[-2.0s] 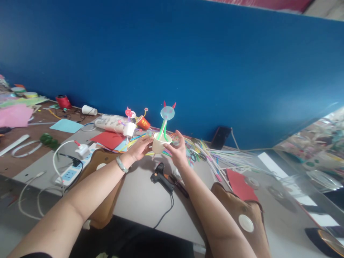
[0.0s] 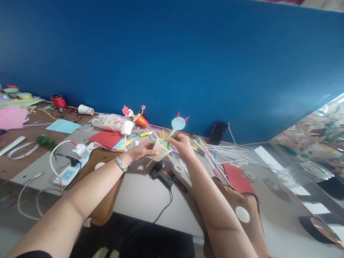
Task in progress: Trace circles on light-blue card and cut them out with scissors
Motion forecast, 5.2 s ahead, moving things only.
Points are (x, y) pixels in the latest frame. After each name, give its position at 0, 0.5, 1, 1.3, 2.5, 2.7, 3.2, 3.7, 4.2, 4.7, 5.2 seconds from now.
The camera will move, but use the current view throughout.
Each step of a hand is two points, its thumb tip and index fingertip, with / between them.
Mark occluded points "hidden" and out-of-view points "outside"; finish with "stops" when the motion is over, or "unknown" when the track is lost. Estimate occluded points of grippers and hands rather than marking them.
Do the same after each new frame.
paper cup puppet with light-blue head and green straws: (163, 145) (163, 146) (158, 137) (156, 134) (159, 134) (158, 134) (159, 135) (158, 136) (158, 136) (158, 136) (163, 143)
left hand: (159, 153)/(161, 152) (159, 152)/(161, 149) (158, 144)/(160, 141) (156, 141)/(159, 137) (153, 135)/(159, 138) (150, 131)/(158, 133) (152, 131)/(158, 132) (151, 132)/(153, 135) (150, 131)/(149, 134) (157, 141)/(158, 139) (163, 150)/(164, 144)
right hand: (166, 137)/(166, 139) (165, 138)/(168, 140) (171, 132)/(167, 133) (163, 140)/(165, 132) (161, 139)/(160, 135) (160, 140)/(160, 135) (158, 141)/(161, 137) (158, 142)/(161, 137) (158, 142)/(160, 137) (158, 142)/(160, 137) (171, 132)/(169, 131)

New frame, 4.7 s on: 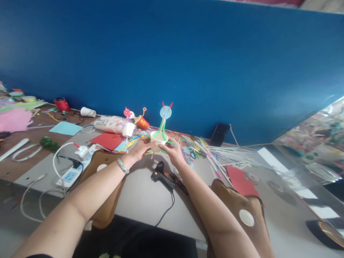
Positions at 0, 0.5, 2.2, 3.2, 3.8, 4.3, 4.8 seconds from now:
paper cup puppet with light-blue head and green straws: (159, 138) (165, 145) (165, 133) (177, 128) (175, 128) (175, 130) (173, 130)
left hand: (158, 142)/(160, 141) (164, 152)/(165, 145) (167, 139)/(167, 137) (136, 134)/(120, 125) (136, 133)/(117, 125) (134, 134)/(117, 123) unknown
right hand: (159, 144)/(161, 138) (172, 134)/(171, 133) (160, 145)/(160, 139) (170, 139)/(169, 134) (169, 140)/(168, 135) (168, 141)/(167, 136) (167, 142)/(166, 137)

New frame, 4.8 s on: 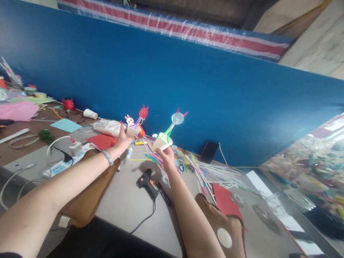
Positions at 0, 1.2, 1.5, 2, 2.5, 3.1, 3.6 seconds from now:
paper cup puppet with red head and purple straws: hidden (134, 130) (135, 131) (136, 132) (135, 131) (139, 135) (138, 135)

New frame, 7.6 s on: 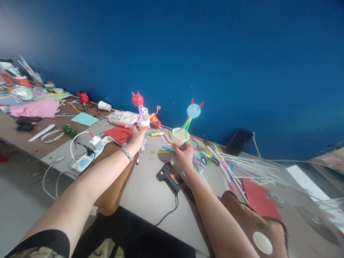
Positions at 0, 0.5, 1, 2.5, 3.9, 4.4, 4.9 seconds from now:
paper cup puppet with light-blue head and green straws: (181, 135) (186, 132) stops
paper cup puppet with red head and purple straws: (143, 122) (132, 96) (125, 102) (124, 108) hidden hidden (106, 113)
left hand: (149, 126)/(143, 124) (140, 102)/(131, 98) (130, 107)/(123, 104) (128, 114)/(120, 110) unknown

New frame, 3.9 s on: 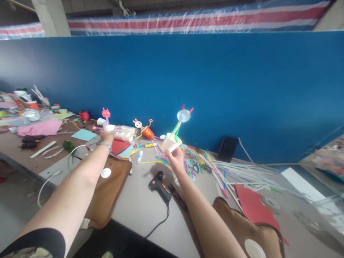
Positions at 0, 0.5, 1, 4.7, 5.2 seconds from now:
paper cup puppet with light-blue head and green straws: (173, 140) (172, 141) (172, 141) (160, 142) hidden
paper cup puppet with red head and purple straws: hidden hidden (103, 128) (95, 137) (95, 137)
right hand: (166, 150)/(168, 145) (165, 150)/(167, 146) (165, 149)/(167, 146) (153, 156)/(157, 149) (155, 158)/(155, 150)

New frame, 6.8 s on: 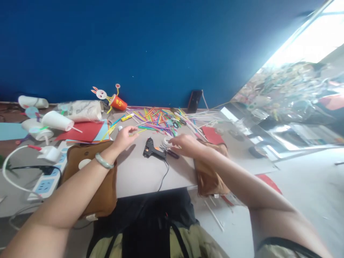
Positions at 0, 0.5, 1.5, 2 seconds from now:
left hand: (137, 134)/(137, 130) (141, 139)/(145, 137) (91, 139)/(93, 141) (75, 124)/(81, 122)
right hand: (173, 146)/(169, 145) (188, 174)/(182, 172) (179, 167)/(176, 167) (176, 168)/(174, 168)

